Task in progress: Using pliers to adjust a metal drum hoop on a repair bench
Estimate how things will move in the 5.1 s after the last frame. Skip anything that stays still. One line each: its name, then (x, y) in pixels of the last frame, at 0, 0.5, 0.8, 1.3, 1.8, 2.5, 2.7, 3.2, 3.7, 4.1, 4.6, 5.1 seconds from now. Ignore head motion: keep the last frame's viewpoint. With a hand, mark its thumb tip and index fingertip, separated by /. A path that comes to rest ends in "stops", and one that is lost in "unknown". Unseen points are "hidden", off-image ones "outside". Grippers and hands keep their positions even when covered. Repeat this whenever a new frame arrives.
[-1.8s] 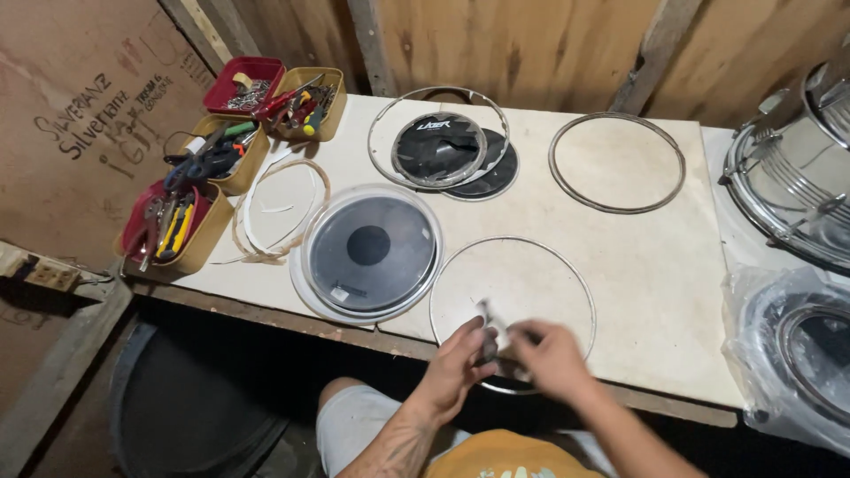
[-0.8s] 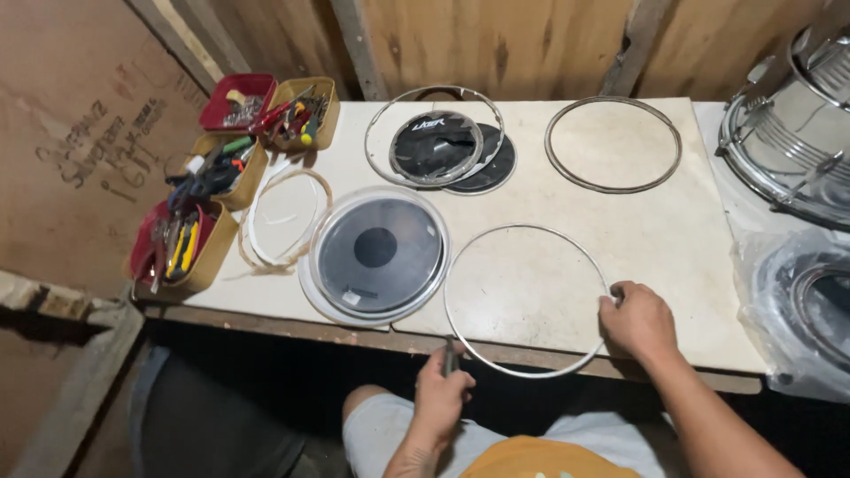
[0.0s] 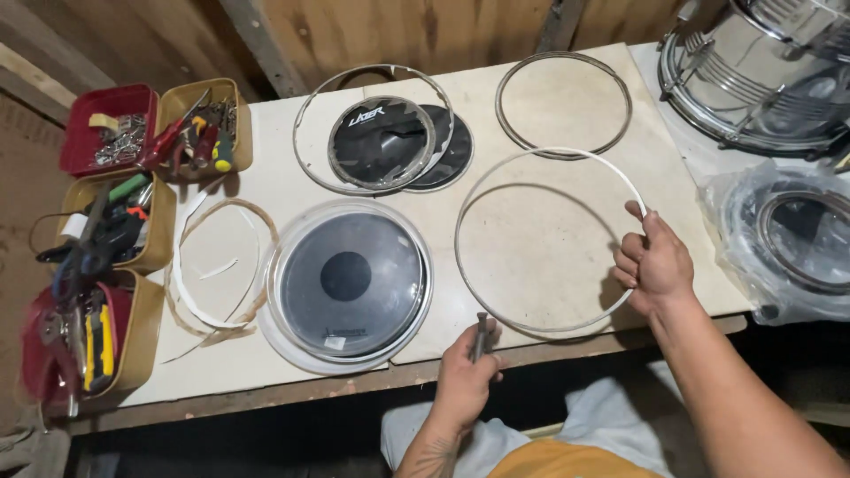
small dark metal pliers: (481, 337) (460, 350) (462, 331) (445, 301) (444, 318) (445, 334) (441, 341) (427, 332) (435, 324) (446, 332) (417, 338) (393, 338)
large thin silver drum hoop: (552, 240) (587, 196) (603, 193) (594, 197) (550, 240) (540, 259) (532, 270) (525, 268) (543, 265) (559, 262) (547, 297) (526, 309)
left hand: (498, 359)/(498, 324) (479, 363)/(474, 360) (479, 336)/(483, 324) (484, 319)/(483, 303) (489, 336)/(491, 324) (480, 354)/(489, 347) (482, 362)/(488, 345) (483, 353)/(468, 336) (478, 340)/(468, 330) (481, 346)/(476, 337) (444, 344)/(446, 335) (418, 341)/(418, 332)
right hand: (653, 211)/(628, 210) (730, 189)/(699, 179) (762, 186)/(735, 173) (760, 184)/(725, 168) (656, 208)/(636, 201) (636, 229)/(617, 223) (618, 243)/(601, 235) (616, 248)/(603, 240) (647, 250)/(633, 238) (668, 261)/(655, 243) (659, 279)/(639, 264) (640, 282)/(617, 267)

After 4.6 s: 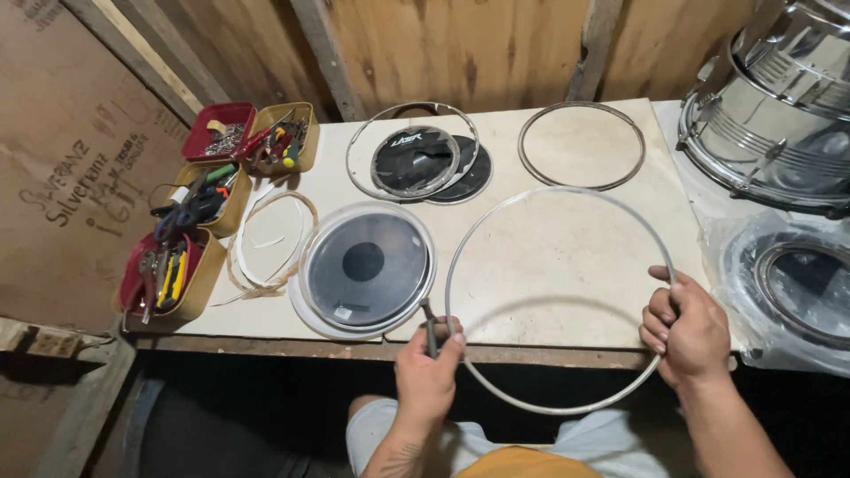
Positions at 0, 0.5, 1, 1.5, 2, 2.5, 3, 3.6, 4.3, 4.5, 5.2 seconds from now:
small dark metal pliers: (430, 329) (405, 329) (377, 322) (363, 286) (357, 277) (364, 266) (364, 260) (372, 245) (447, 295) (460, 294) (448, 285)
large thin silver drum hoop: (560, 299) (539, 308) (515, 316) (498, 298) (495, 293) (503, 297) (503, 295) (517, 271) (580, 210) (566, 216) (561, 230)
left hand: (457, 337)/(458, 329) (431, 334)/(430, 325) (403, 327)/(405, 320) (386, 290)/(388, 292) (384, 276)/(380, 281) (391, 265)/(388, 270) (391, 261)/(390, 265) (401, 249)/(395, 256) (466, 292)/(467, 298) (481, 293)/(484, 300) (478, 294)/(476, 300)
right hand: (672, 287)/(653, 272) (654, 289)/(631, 273) (652, 293)/(605, 276) (636, 282)/(592, 264) (621, 314)/(597, 268) (640, 310)/(611, 268) (644, 308)/(613, 268) (651, 290)/(628, 271) (691, 233)/(666, 250) (687, 241)/(664, 258) (680, 214)/(672, 189)

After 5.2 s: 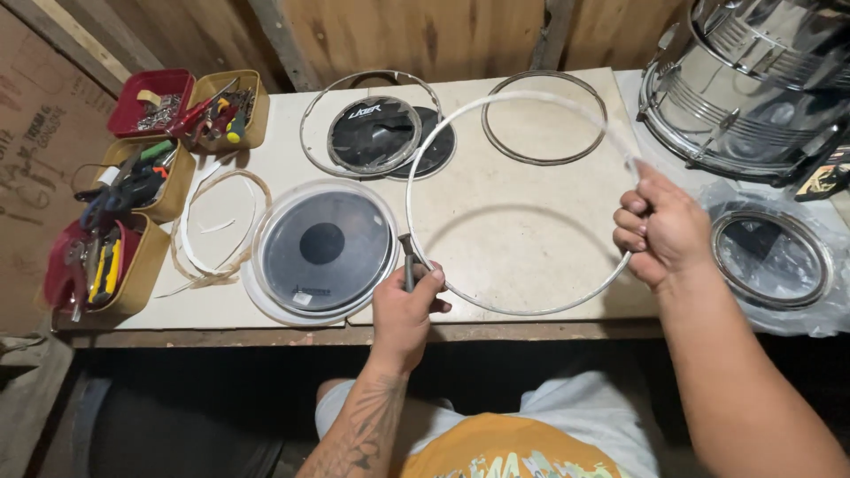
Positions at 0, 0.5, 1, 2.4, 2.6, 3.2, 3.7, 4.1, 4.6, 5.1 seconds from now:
small dark metal pliers: (409, 264) (407, 280) (470, 342) (472, 347) (473, 347) (475, 344) stops
large thin silver drum hoop: (523, 203) (532, 191) (542, 188) (542, 198) (542, 198) (545, 200) (547, 203) (544, 199) (539, 209) (548, 201)
left hand: (440, 272)/(438, 278) (430, 282)/(432, 288) (466, 372)/(485, 348) (468, 376)/(489, 350) (469, 374)/(489, 350) (472, 369)/(491, 358) (473, 368)/(491, 363) (472, 367)/(490, 363) (473, 366)/(493, 359) (475, 369)/(495, 353)
right hand: (639, 184)/(632, 159) (671, 186)/(661, 171) (686, 195)/(675, 183) (689, 212)/(676, 200) (689, 211)/(678, 199) (692, 216)/(681, 206) (693, 220)/(681, 205) (690, 217)/(678, 207) (682, 244)/(678, 218) (694, 229)/(689, 212)

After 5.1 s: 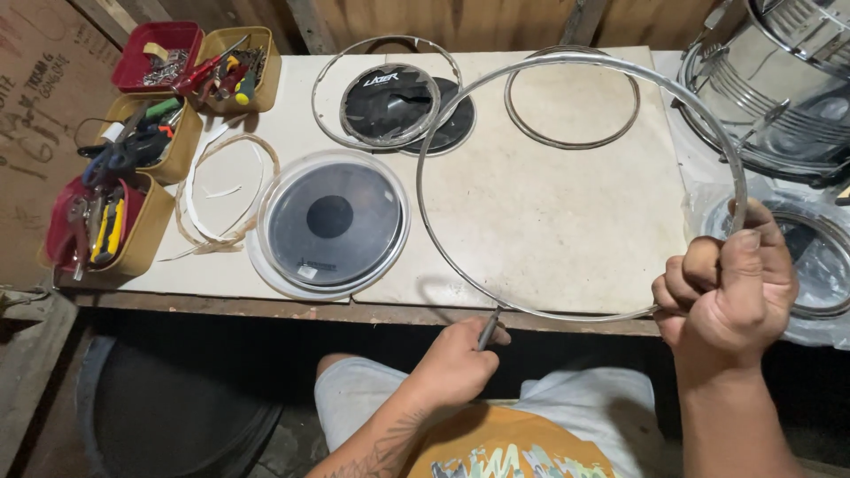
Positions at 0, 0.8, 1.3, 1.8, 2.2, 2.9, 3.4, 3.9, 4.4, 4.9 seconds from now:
small dark metal pliers: (489, 329) (479, 351) (479, 348) (482, 344) (482, 339) (485, 336) stops
left hand: (485, 357)/(506, 342) (475, 381)/(498, 357) (475, 377)/(496, 353) (477, 374)/(497, 355) (477, 367)/(497, 361) (479, 365)/(499, 362) (481, 363)/(502, 360) (482, 362)/(500, 360) (480, 362)/(499, 357) (485, 363)/(503, 345)
right hand: (747, 229)/(744, 210) (731, 213)/(722, 198) (732, 219)/(724, 202) (730, 223)/(729, 206) (734, 222)/(729, 205) (740, 230)/(732, 205) (745, 239)/(742, 217) (744, 234)/(741, 214) (728, 211)/(722, 195) (741, 208)/(731, 200)

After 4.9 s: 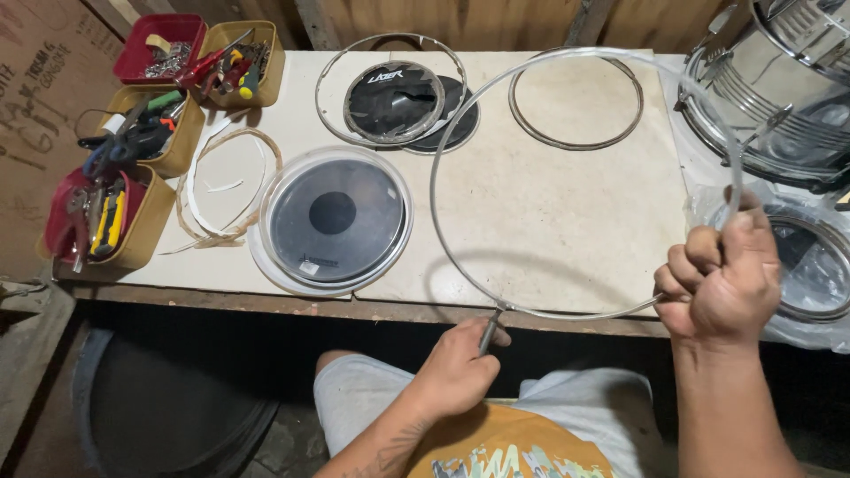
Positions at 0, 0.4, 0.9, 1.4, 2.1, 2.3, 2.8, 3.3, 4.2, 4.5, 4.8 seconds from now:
small dark metal pliers: (489, 332) (491, 332) (493, 328) (494, 319) (497, 323) (496, 323) (494, 323) (471, 312) (480, 314) (483, 323) (492, 334)
large thin silver drum hoop: (586, 185) (600, 182) (592, 188) (591, 188) (597, 188) (595, 192) (605, 183) (631, 179) (598, 203) (583, 217) (568, 223)
left hand: (486, 361)/(505, 343) (487, 363)/(506, 346) (488, 357)/(505, 354) (495, 343)/(485, 352) (490, 350)/(508, 348) (492, 348)/(508, 346) (490, 350)/(498, 357) (474, 340)/(496, 319) (519, 338)/(524, 334) (523, 349)/(528, 341) (536, 360)/(538, 349)
right hand: (745, 210)/(736, 201) (764, 220)/(758, 199) (754, 227)/(753, 210) (753, 234)/(752, 213) (758, 233)/(756, 211) (753, 240)/(753, 214) (764, 226)/(760, 208) (801, 226)/(785, 224) (753, 228)/(744, 210) (727, 241)/(715, 214) (678, 243)/(671, 227)

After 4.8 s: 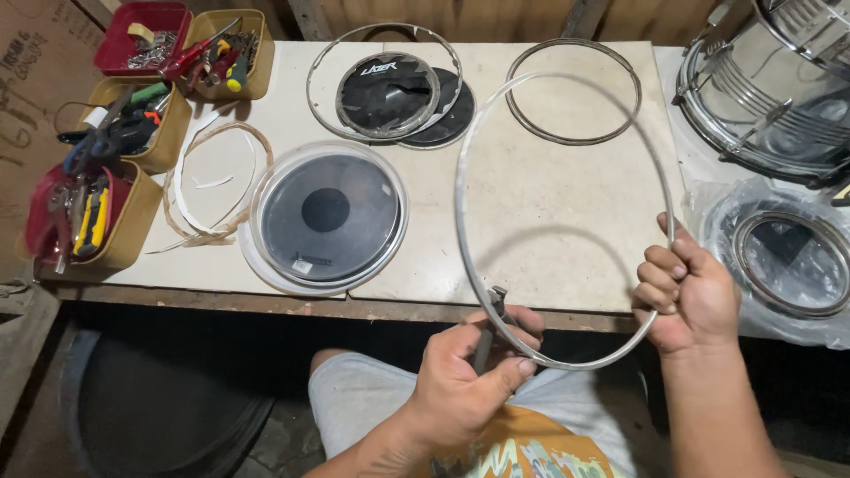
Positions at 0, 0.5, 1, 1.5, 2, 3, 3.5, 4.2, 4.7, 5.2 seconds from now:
small dark metal pliers: (487, 335) (493, 341) (473, 312) (476, 342) (484, 330) (481, 318) (482, 324) (485, 316) (484, 323) (489, 323)
large thin silver drum hoop: (564, 220) (692, 191) (621, 178) (580, 192) (574, 200) (572, 189) (580, 184) (574, 184) (576, 180) (571, 187)
left hand: (533, 361)/(534, 350) (538, 367)/(541, 357) (496, 339)/(507, 310) (472, 370)/(491, 351) (481, 359)/(497, 343) (479, 342)/(488, 351) (478, 351)/(496, 339) (481, 342)/(494, 347) (481, 348)/(499, 336) (485, 350)/(502, 342)
right hand: (674, 239)/(667, 224) (760, 239)/(743, 249) (768, 240)/(746, 246) (731, 243)/(706, 249) (721, 248)/(697, 259) (713, 243)/(689, 251) (719, 236)/(692, 246) (716, 242)/(690, 256) (713, 235)/(689, 242) (709, 241)/(685, 251)

